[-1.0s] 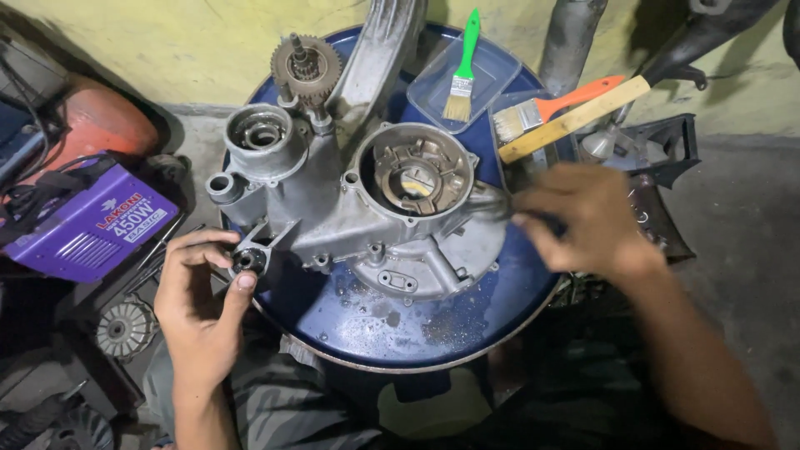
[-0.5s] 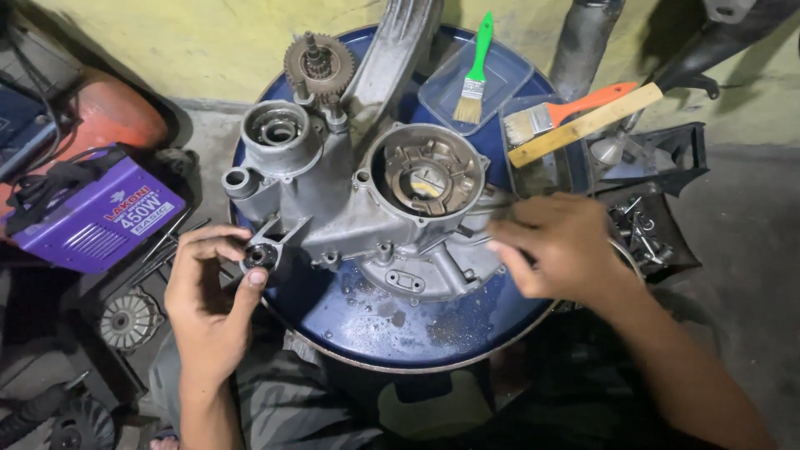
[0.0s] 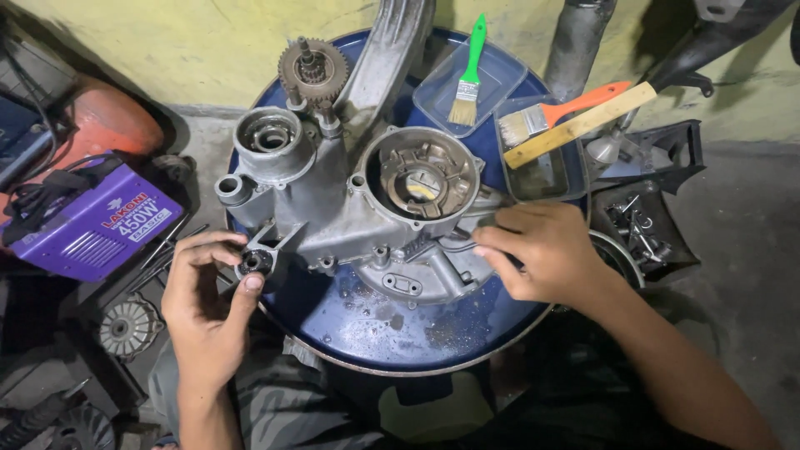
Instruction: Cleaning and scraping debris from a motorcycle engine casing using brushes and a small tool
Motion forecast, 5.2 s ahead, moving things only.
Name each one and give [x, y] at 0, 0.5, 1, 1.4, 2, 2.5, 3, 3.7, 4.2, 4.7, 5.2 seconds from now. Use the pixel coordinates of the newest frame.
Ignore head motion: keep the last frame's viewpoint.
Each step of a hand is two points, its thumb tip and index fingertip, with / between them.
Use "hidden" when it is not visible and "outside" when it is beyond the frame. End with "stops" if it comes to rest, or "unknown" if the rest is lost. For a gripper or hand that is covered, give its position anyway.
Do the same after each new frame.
small black-handled scrub brush: [468, 244] [480, 231] [449, 255] [474, 224] [519, 194] [512, 190] [497, 208] [468, 240] [474, 234] [484, 223] [497, 200]
right hand: [476, 245]/[481, 245] [483, 229]/[479, 236] [461, 256]/[468, 257] [494, 232]/[490, 226] [543, 204]/[546, 201] [538, 197]/[544, 196] [514, 209]/[521, 208] [490, 236]/[483, 243] [490, 234]/[488, 236] [505, 233]/[503, 226] [516, 204]/[526, 205]

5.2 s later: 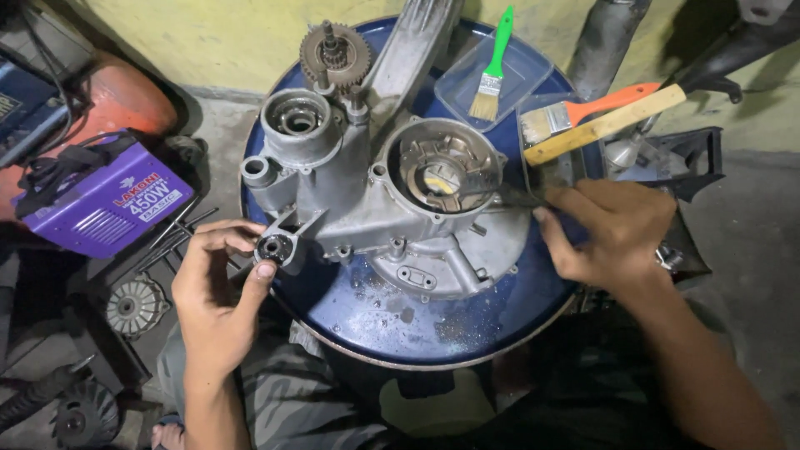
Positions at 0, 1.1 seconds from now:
small black-handled scrub brush: [520, 198] [602, 176]
right hand: [540, 202]/[550, 204] [599, 183]/[603, 182]

